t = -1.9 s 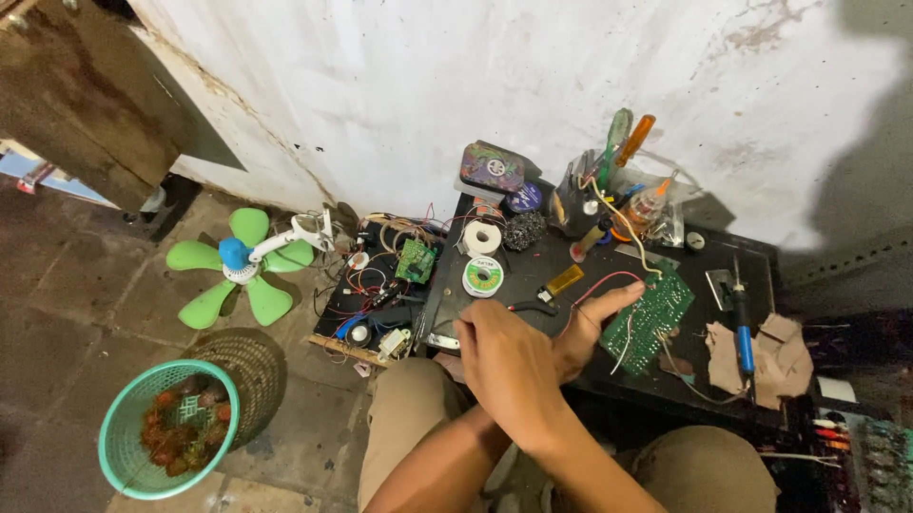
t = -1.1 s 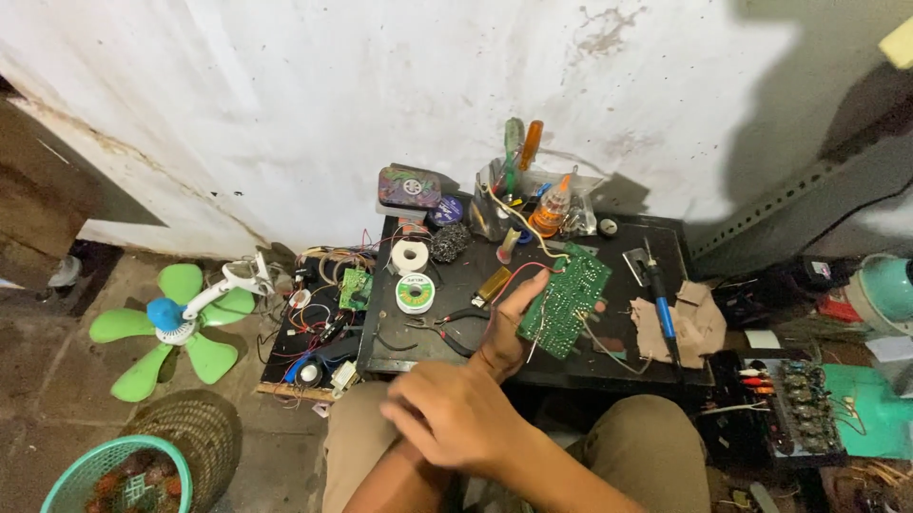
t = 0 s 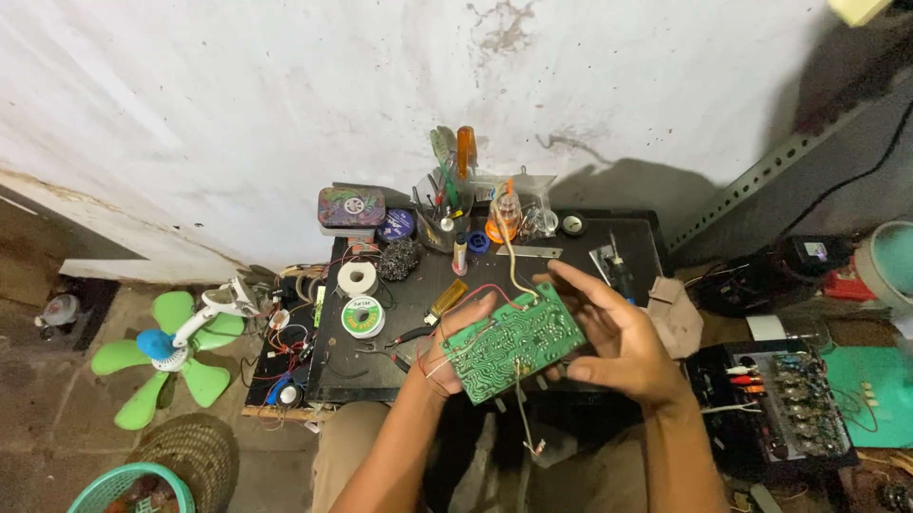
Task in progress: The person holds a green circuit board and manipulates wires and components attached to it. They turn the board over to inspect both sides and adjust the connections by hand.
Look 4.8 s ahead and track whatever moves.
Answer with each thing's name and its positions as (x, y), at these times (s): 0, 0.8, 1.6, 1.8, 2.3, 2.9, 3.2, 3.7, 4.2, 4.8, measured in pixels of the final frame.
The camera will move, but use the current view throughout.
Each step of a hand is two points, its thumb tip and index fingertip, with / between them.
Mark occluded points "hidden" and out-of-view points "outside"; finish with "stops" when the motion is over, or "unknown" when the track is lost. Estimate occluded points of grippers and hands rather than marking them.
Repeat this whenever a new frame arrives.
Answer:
green circuit board with attached wires: (514, 342) (513, 351) (529, 289) (522, 279) (484, 277) (474, 274) (486, 283) (489, 281) (490, 287) (505, 300)
left hand: (494, 301)/(527, 308) (504, 305)/(536, 327) (443, 251)/(487, 277) (454, 292)/(483, 275) (437, 268)/(470, 249) (435, 284)/(463, 255) (458, 309)/(461, 283) (464, 334)/(457, 290) (454, 288)/(485, 260) (457, 287)/(480, 276)
right hand: (558, 384)/(556, 267) (557, 393)/(549, 298) (556, 339)/(580, 257) (544, 329)/(575, 250) (500, 324)/(542, 258) (486, 326)/(510, 300) (464, 329)/(459, 312) (461, 337)/(454, 326) (525, 302)/(535, 287) (546, 298)/(559, 265)

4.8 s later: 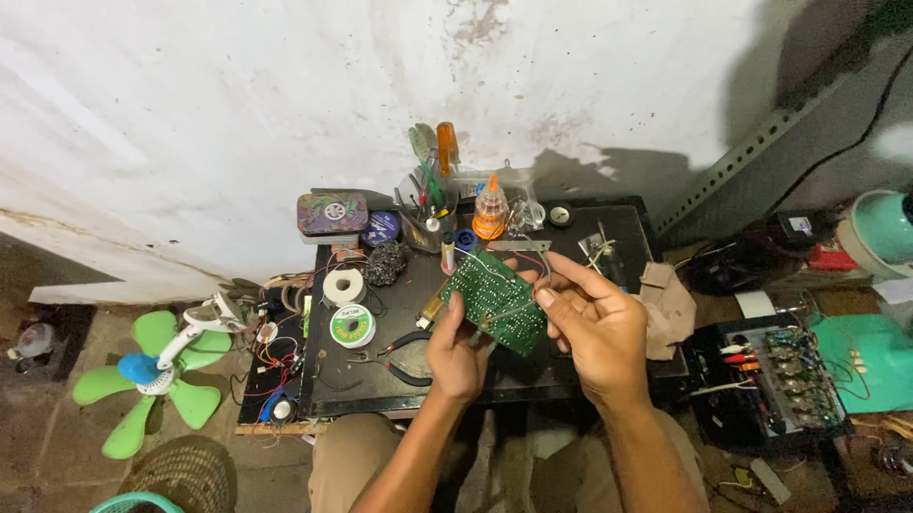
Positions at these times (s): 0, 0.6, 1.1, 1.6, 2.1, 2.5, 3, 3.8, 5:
green circuit board with attached wires: (498, 299) (505, 309) (519, 313) (518, 316) (514, 315) (512, 317) (509, 316) stops
left hand: (448, 289)/(470, 275) (471, 303)/(512, 276) (537, 328)/(531, 290) (538, 330)/(525, 295) (539, 332)/(525, 296) (543, 335)/(529, 298) (526, 334)/(526, 297) (521, 334)/(525, 296) (507, 313)/(523, 292)
right hand: (540, 295)/(551, 260) (549, 293)/(545, 280) (559, 293)/(556, 281) (559, 295)/(555, 283) (560, 296)/(555, 284) (557, 299)/(553, 288) (555, 300)/(551, 292) (556, 302)/(557, 297) (556, 307)/(572, 270)

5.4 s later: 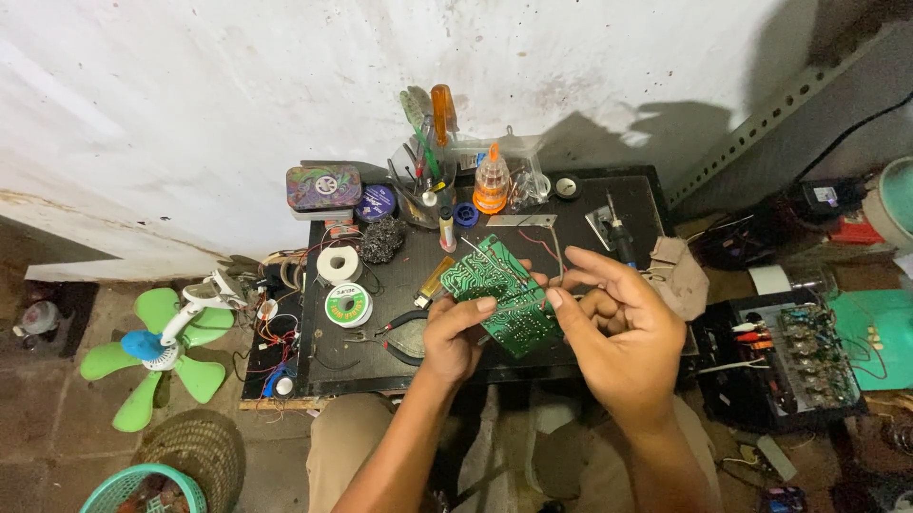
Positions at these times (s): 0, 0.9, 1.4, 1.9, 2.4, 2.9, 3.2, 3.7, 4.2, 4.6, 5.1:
green circuit board with attached wires: (502, 296) (506, 294) (502, 289) (502, 288) (506, 288) (499, 271) (498, 268) (518, 231) (469, 233) (451, 234) (460, 227)
left hand: (491, 305)/(524, 265) (474, 305)/(471, 290) (450, 260)/(476, 261) (443, 265)/(463, 267) (445, 251)/(468, 254) (454, 245)/(475, 231) (478, 254)/(500, 226) (494, 214)/(492, 202) (431, 232)/(447, 244) (418, 223)/(429, 220) (431, 219)/(437, 216)
right hand: (555, 293)/(572, 253) (558, 286)/(572, 254) (554, 286)/(570, 251) (553, 286)/(569, 250) (554, 278)/(566, 247) (520, 310)/(537, 257) (511, 318)/(529, 242) (570, 237)/(555, 237) (518, 237)/(499, 224) (518, 223)/(504, 221) (511, 225)/(506, 220)

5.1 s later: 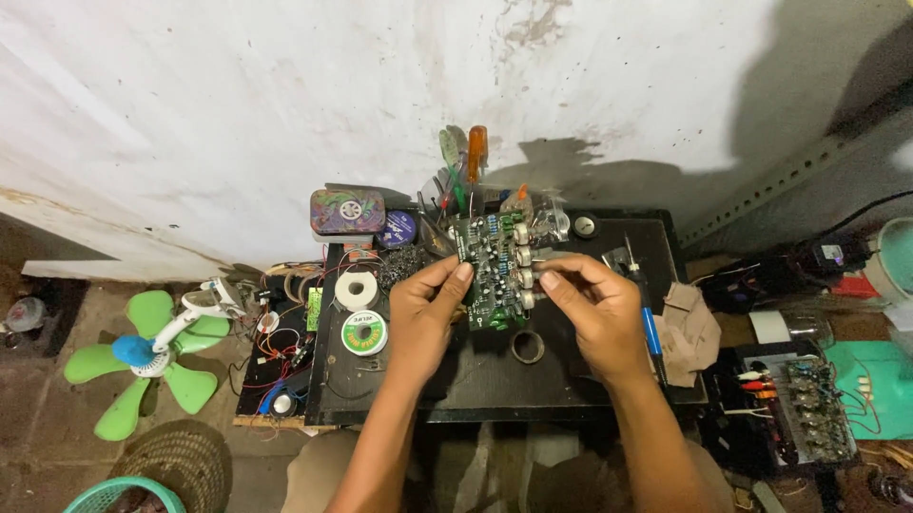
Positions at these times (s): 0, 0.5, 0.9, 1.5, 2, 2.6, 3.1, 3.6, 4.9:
green circuit board with attached wires: (494, 271) (492, 273) (493, 273) (493, 274) (491, 274) (493, 275) (495, 280) (501, 286) (502, 288)
right hand: (546, 274)/(540, 268) (545, 276)/(538, 275) (546, 280)/(539, 278) (545, 282)/(539, 280) (542, 284)/(537, 281) (549, 276)/(540, 290) (560, 268)/(547, 279) (559, 269)/(550, 284) (564, 265)/(554, 288)

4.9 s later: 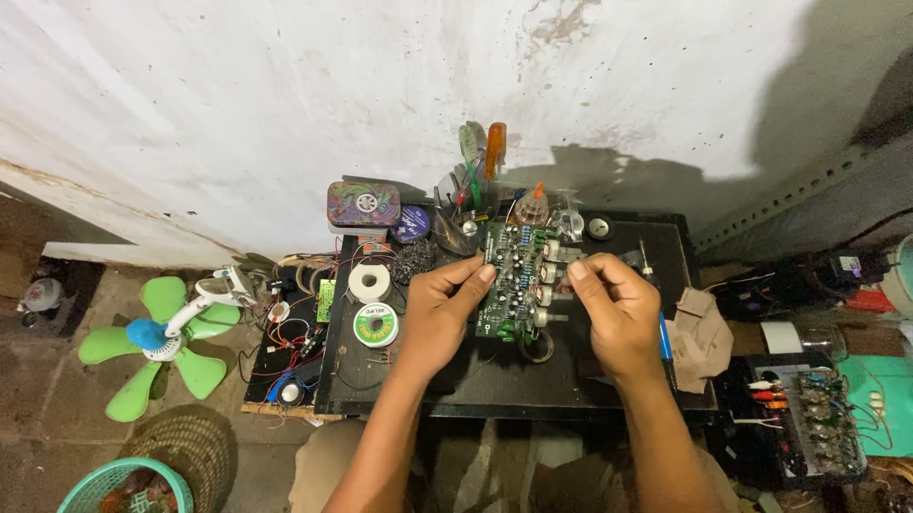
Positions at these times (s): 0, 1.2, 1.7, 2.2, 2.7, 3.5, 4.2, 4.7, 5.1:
green circuit board with attached wires: (516, 284) (525, 295) (521, 293) (514, 282) (505, 275) (495, 265) stops
left hand: (483, 267)/(493, 254) (491, 285)/(503, 277) (492, 282)/(499, 275) (486, 270)/(493, 263) (477, 261)/(484, 253) (468, 252)/(468, 243) stops
right hand: (580, 263)/(569, 285) (595, 254)/(576, 283) (590, 256)/(577, 271) (587, 257)/(570, 266) (561, 271)/(552, 288) (548, 285)/(543, 291) (554, 278)/(546, 287) (557, 277)/(548, 291) (554, 277)/(546, 296)

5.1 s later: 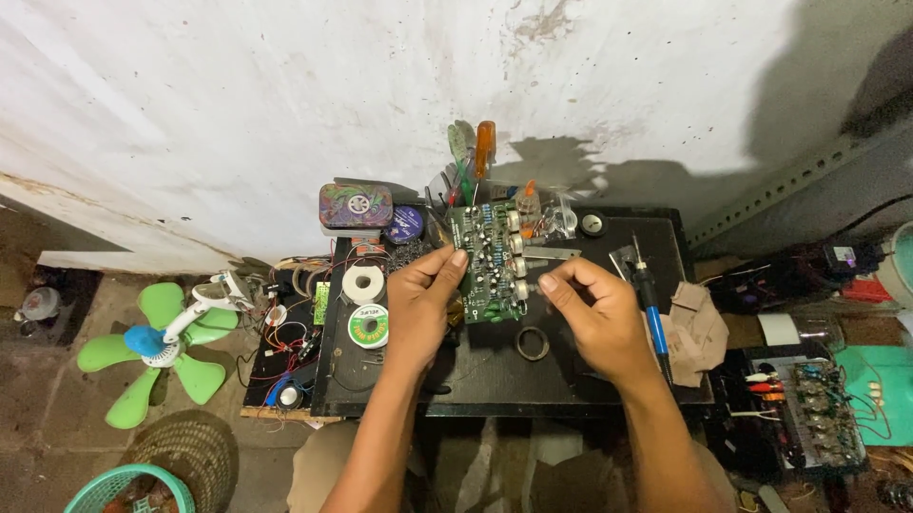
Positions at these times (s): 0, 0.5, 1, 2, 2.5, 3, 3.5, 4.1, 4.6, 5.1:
right hand: (545, 274)/(538, 294) (548, 273)/(537, 290) (546, 274)/(537, 290) (546, 274)/(540, 295) (541, 280)/(539, 283) (552, 274)/(545, 273) (556, 269)/(546, 287) (555, 269)/(545, 290) stops

